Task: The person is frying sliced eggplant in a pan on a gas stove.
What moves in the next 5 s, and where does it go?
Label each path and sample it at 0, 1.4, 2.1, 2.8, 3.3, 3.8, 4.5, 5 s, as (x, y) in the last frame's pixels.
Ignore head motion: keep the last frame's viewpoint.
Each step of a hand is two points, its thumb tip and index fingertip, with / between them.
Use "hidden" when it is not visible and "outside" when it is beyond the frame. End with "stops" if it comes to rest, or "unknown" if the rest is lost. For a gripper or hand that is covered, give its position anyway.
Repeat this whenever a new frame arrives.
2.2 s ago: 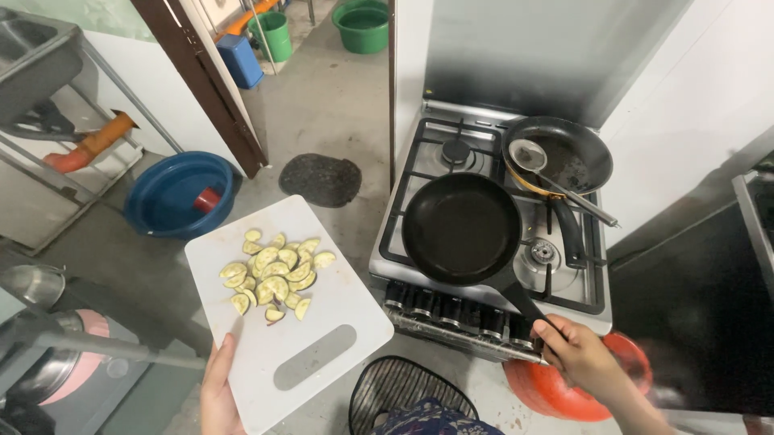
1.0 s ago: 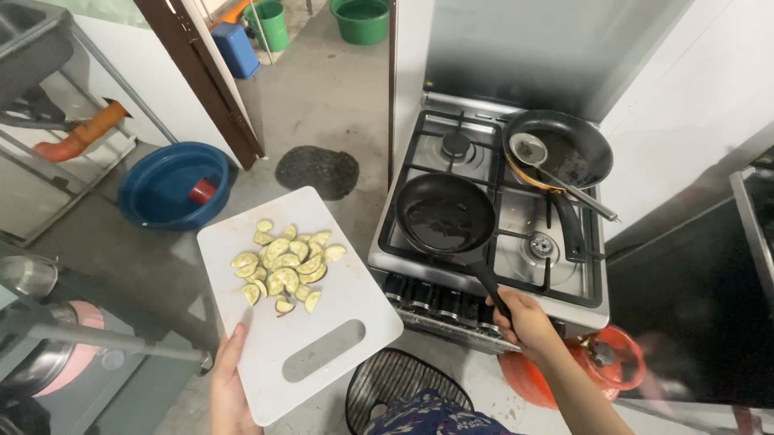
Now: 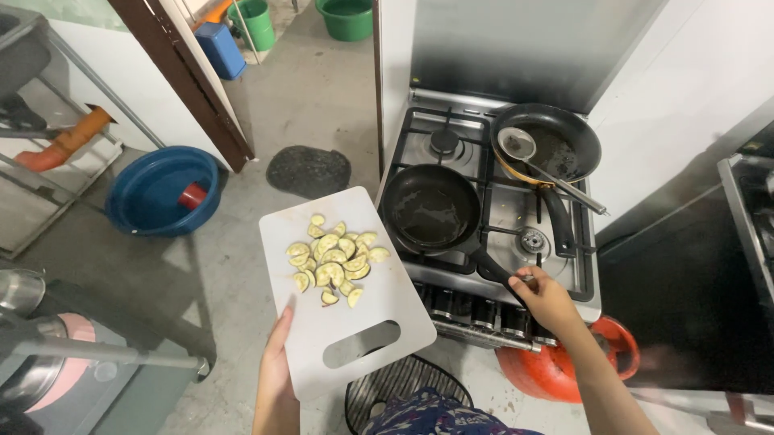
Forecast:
white plastic cutting board: (345, 290) (330, 294) (316, 296) (306, 299) (294, 307) (296, 306) (301, 304) (310, 299)
pile of eggplant slices: (333, 259) (317, 262) (303, 263) (292, 265) (279, 273) (282, 272) (286, 269) (297, 264)
left hand: (287, 312)/(305, 298) (270, 317)/(288, 302) (256, 322)/(280, 308) (245, 326)/(269, 313) (234, 340)/(258, 320) (235, 337)/(258, 318) (242, 332)/(264, 315) (250, 326)/(274, 310)
right hand: (512, 281)/(520, 276) (511, 279)/(520, 252) (528, 281)/(536, 260) (511, 280)/(507, 253) (511, 255)/(504, 234) (511, 255)/(504, 234) (507, 288)/(506, 257) (516, 283)/(520, 257)

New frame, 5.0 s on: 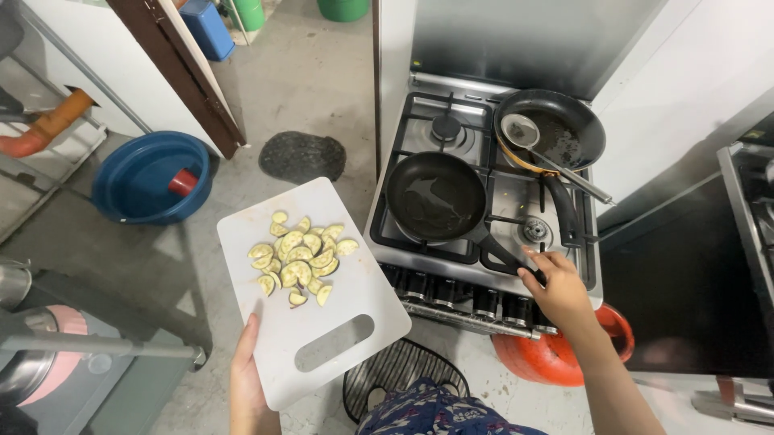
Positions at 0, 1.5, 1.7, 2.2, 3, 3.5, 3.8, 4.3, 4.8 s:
white plastic cutting board: (313, 291) (314, 291) (316, 291) (318, 290) (396, 273) (380, 273) (366, 274) (384, 270) (392, 275)
pile of eggplant slices: (299, 255) (298, 255) (300, 255) (303, 254) (383, 246) (370, 247) (355, 247) (374, 243) (379, 248)
half-moon eggplant slice: hidden hidden hidden hidden (411, 255) (452, 208) (452, 224) stops
left hand: (252, 319)/(276, 302) (254, 320)/(276, 303) (255, 318)/(278, 303) (258, 316)/(282, 304) (345, 288)/(361, 275) (331, 290)/(351, 276) (316, 294)/(332, 280) (336, 285)/(353, 270) (342, 290)/(360, 277)
right hand: (521, 273)/(525, 247) (522, 269)/(523, 250) (521, 269)/(521, 251) (521, 270)/(520, 252) (413, 270)/(407, 251) (451, 209)/(454, 201) (462, 208)/(461, 206) (416, 250)/(413, 239) (405, 254)/(420, 247)

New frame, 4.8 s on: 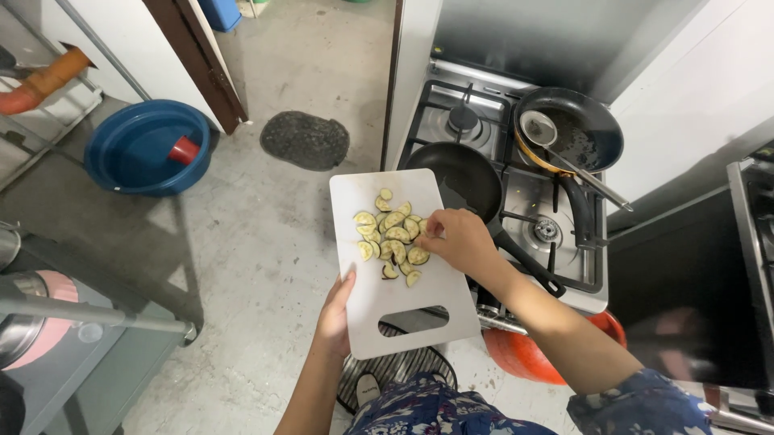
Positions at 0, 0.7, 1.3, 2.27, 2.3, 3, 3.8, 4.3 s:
white plastic cutting board: (403, 262) (379, 270) (364, 268) (399, 253) (399, 251) (366, 236) (376, 205) (334, 189)
pile of eggplant slices: (392, 234) (371, 243) (356, 240) (389, 227) (388, 226) (352, 214) (370, 181) (334, 165)
half-moon eggplant slice: (422, 230) (453, 198) (440, 219) stops
half-moon eggplant slice: hidden hidden hidden (425, 223) (427, 217) (435, 202) stops
half-moon eggplant slice: hidden hidden hidden hidden hidden hidden (392, 186) (414, 197)
half-moon eggplant slice: hidden hidden hidden hidden hidden hidden (391, 206) (351, 191)
left hand: (352, 274)/(370, 262) (329, 284)/(348, 268) (312, 282)/(336, 269) (348, 263)/(366, 251) (349, 262)/(366, 250) (320, 256)/(332, 243) (327, 204)/(344, 203) (287, 185)/(309, 184)
right hand: (418, 242)/(433, 236) (456, 193)/(463, 185) (448, 192)/(448, 185) (423, 226)/(428, 216) (423, 223)/(428, 214) (434, 186)/(431, 175) (399, 197)/(404, 188) (436, 189)/(449, 181)

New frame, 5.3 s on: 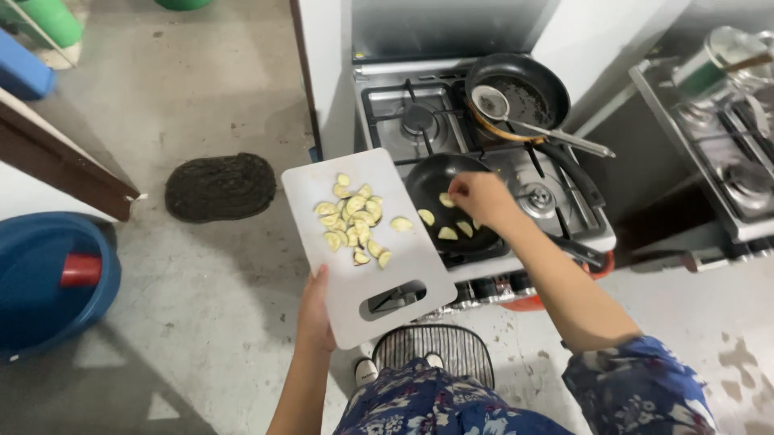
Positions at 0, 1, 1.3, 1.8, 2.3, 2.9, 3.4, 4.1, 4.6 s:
white plastic cutting board: (366, 245) (413, 245) (392, 245) (383, 241) (392, 247) (334, 240) (338, 247) (410, 253) (419, 263)
pile of eggplant slices: (352, 220) (396, 219) (376, 220) (366, 216) (376, 221) (316, 215) (319, 221) (394, 226) (401, 236)
half-moon eggplant slice: (476, 224) (476, 224) (476, 224) (476, 224) (476, 224) (458, 200) (433, 183) hidden hidden
half-moon eggplant slice: (447, 233) (447, 233) (447, 233) (447, 233) (447, 233) (441, 223) (430, 225) hidden hidden
half-moon eggplant slice: (426, 216) (426, 216) (426, 216) (426, 216) (426, 216) (425, 199) (411, 189) hidden hidden
half-moon eggplant slice: (464, 228) (464, 228) (464, 228) (464, 228) (464, 228) (446, 209) (426, 196) hidden hidden
half-moon eggplant slice: (446, 199) hidden hidden hidden hidden (427, 207) (423, 211) hidden hidden
half-moon eggplant slice: hidden (417, 208) (463, 187) (473, 188) (473, 188) (476, 185) (471, 191) stops
half-moon eggplant slice: hidden hidden hidden hidden hidden hidden hidden (416, 212) (434, 222)
left hand: (324, 268)/(337, 251) (369, 262)/(379, 246) (352, 268)/(360, 253) (341, 267)/(349, 250) (349, 272)/(363, 257) (287, 279)/(298, 260) (291, 285)/(301, 263) (362, 272)/(376, 255) (371, 281)/(384, 266)
right hand: (452, 195)/(452, 190) (418, 213)/(426, 207) (465, 184)/(468, 179) (495, 166)/(490, 155) (514, 217)/(522, 199) (560, 233)/(562, 214) (550, 251)/(552, 235) (477, 231)/(473, 206) (443, 224)/(445, 216)

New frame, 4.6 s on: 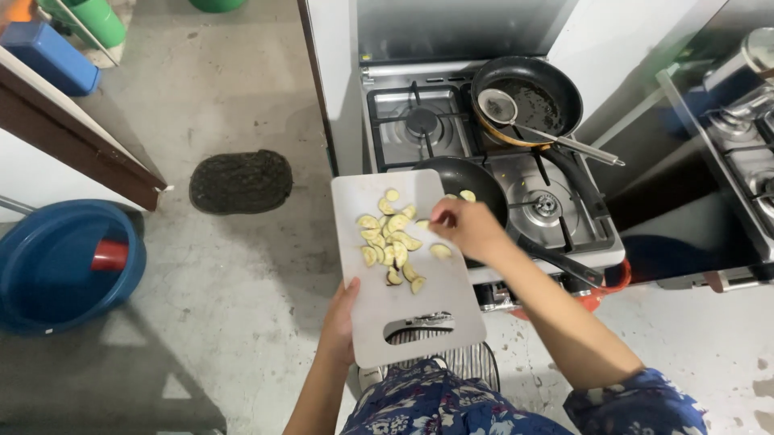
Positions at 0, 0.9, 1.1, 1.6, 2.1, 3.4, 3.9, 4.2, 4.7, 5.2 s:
white plastic cutting board: (406, 266) (398, 262) (399, 267) (372, 264) (389, 267) (315, 272) (281, 270) (293, 285) (346, 298) (343, 326)
pile of eggplant slices: (389, 238) (381, 234) (382, 238) (356, 238) (372, 241) (295, 245) (259, 242) (267, 257) (318, 269) (314, 302)
half-moon eggplant slice: (423, 225) hidden hidden (465, 239) hidden (453, 236) hidden hidden hidden hidden
half-moon eggplant slice: hidden (403, 238) (409, 243) (482, 234) hidden (469, 237) hidden hidden hidden hidden
left hand: (356, 281)/(372, 267) (351, 280)/(366, 262) (351, 283)/(364, 268) (325, 285)/(341, 269) (341, 286)/(357, 270) (263, 302)/(286, 286) (225, 313)/(245, 289) (238, 326)/(256, 294) (291, 338)/(310, 306) (291, 373)/(307, 342)
right hand: (433, 228)/(436, 220) (410, 250)/(408, 234) (415, 251)/(415, 239) (486, 221)/(481, 211) (402, 267)/(400, 247) (553, 268)/(575, 244) (523, 289)/(540, 283) (521, 294)/(537, 288) (523, 287)/(533, 260) (428, 211)/(432, 208)

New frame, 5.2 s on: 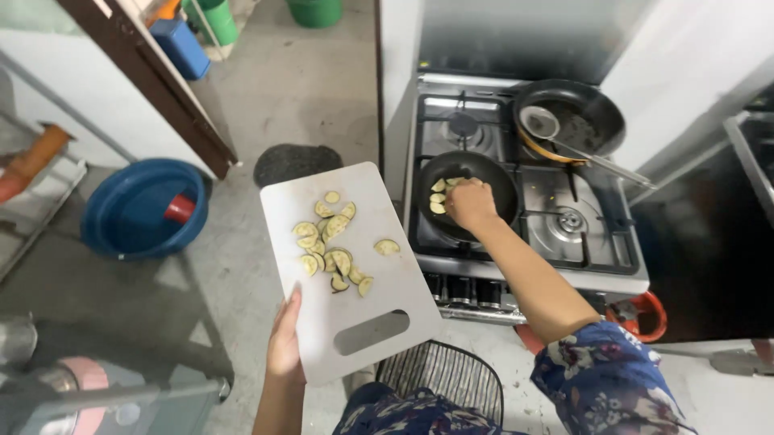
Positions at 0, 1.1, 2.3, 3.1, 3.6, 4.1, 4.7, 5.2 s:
white plastic cutting board: (348, 271) (323, 228) (396, 241) (357, 239) (402, 250) (395, 249) (389, 241) (412, 254)
pile of eggplant slices: (329, 243) (311, 201) (389, 214) (351, 212) (394, 223) (387, 223) (379, 216) (401, 228)
half-moon eggplant slice: hidden (335, 177) (409, 189) (473, 226) stops
half-moon eggplant slice: hidden hidden hidden (374, 191) (415, 201) (444, 195) (480, 189) (480, 189)
half-moon eggplant slice: hidden hidden hidden (358, 203) (404, 213) (396, 212) (387, 204) (407, 213)
left hand: (295, 293)/(315, 277) (272, 237)/(292, 230) (347, 236)/(368, 233) (309, 240)/(328, 237) (353, 245)/(372, 242) (347, 247)/(364, 245) (341, 241)/(361, 240) (363, 251)/(381, 247)
right hand: (452, 204)/(456, 203) (449, 224)/(452, 221) (406, 217)/(405, 200) (489, 208)/(492, 211) (422, 208)/(421, 189) (474, 196)/(480, 193) (486, 177)/(482, 165) (406, 222)/(411, 204)

